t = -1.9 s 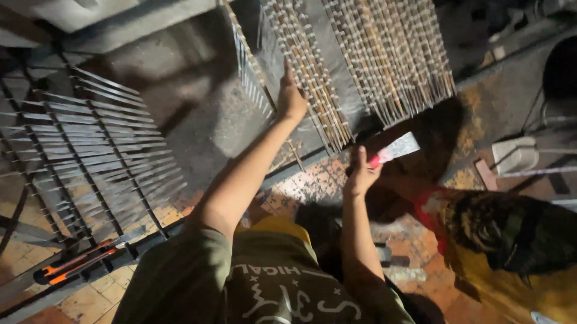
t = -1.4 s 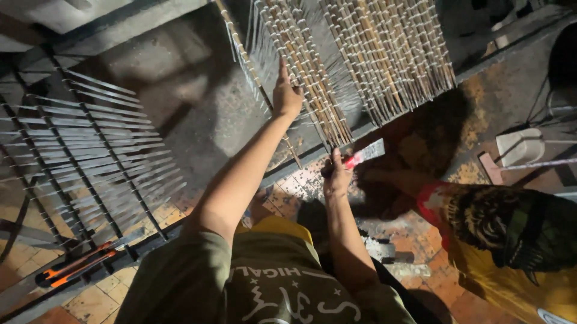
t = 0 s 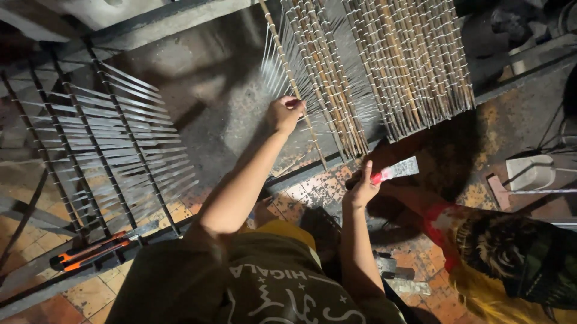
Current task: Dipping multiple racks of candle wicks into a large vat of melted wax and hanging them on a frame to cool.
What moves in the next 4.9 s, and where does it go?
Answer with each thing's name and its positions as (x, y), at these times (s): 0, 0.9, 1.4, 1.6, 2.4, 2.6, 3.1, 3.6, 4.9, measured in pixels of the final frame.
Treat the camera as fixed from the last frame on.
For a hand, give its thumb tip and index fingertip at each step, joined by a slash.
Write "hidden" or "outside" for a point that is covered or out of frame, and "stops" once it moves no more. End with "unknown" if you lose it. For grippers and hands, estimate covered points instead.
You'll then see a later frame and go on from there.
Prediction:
scraper with red and wooden handle: (382, 175) (381, 177) (381, 174) (384, 165) (379, 192) (359, 222) outside outside outside
wooden rod with thin wicks: (294, 86) (306, 88) (304, 84) (307, 86) (307, 86) (307, 86) hidden hidden hidden
left hand: (306, 102)/(300, 101) (313, 96)/(309, 95) (310, 98)/(303, 100) (290, 110)/(287, 112) (251, 145)/(251, 143) (247, 178)/(250, 173) outside outside outside
right hand: (371, 163)/(370, 173) (368, 166)/(368, 175) (368, 163)/(368, 171) (369, 154)/(369, 162) (383, 184)/(370, 189) (362, 219)/(353, 218) outside outside outside

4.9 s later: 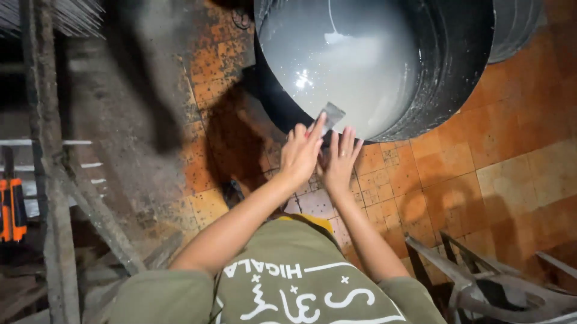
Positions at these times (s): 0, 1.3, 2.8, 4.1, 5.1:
scraper with red and wooden handle: (317, 129) (290, 149) (109, 287) outside hidden
rod with white dipped candles: (18, 142) (18, 142) (18, 142) (18, 142) outside
left hand: (318, 143)/(321, 120) (293, 155)/(294, 137) (119, 279)/(127, 279) (10, 217)/outside outside
right hand: (315, 154)/(330, 128) (338, 135)/(337, 131) (134, 206)/(132, 193) (72, 139)/(79, 136) outside

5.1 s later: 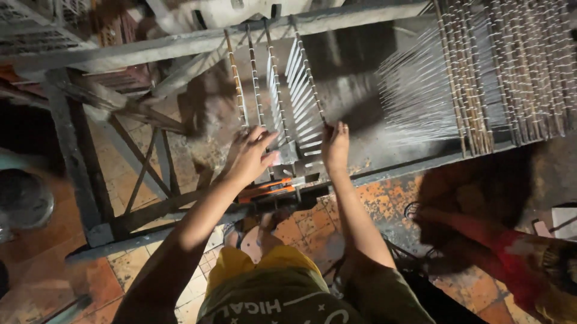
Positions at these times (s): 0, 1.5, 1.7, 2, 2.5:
rod with white dipped candles: (313, 86) (260, 258) (231, 286) (232, 233) (281, 214)
left hand: (276, 156)/(277, 138) outside outside outside (273, 202)/(272, 184)
right hand: (325, 128)/(337, 123) outside outside outside outside

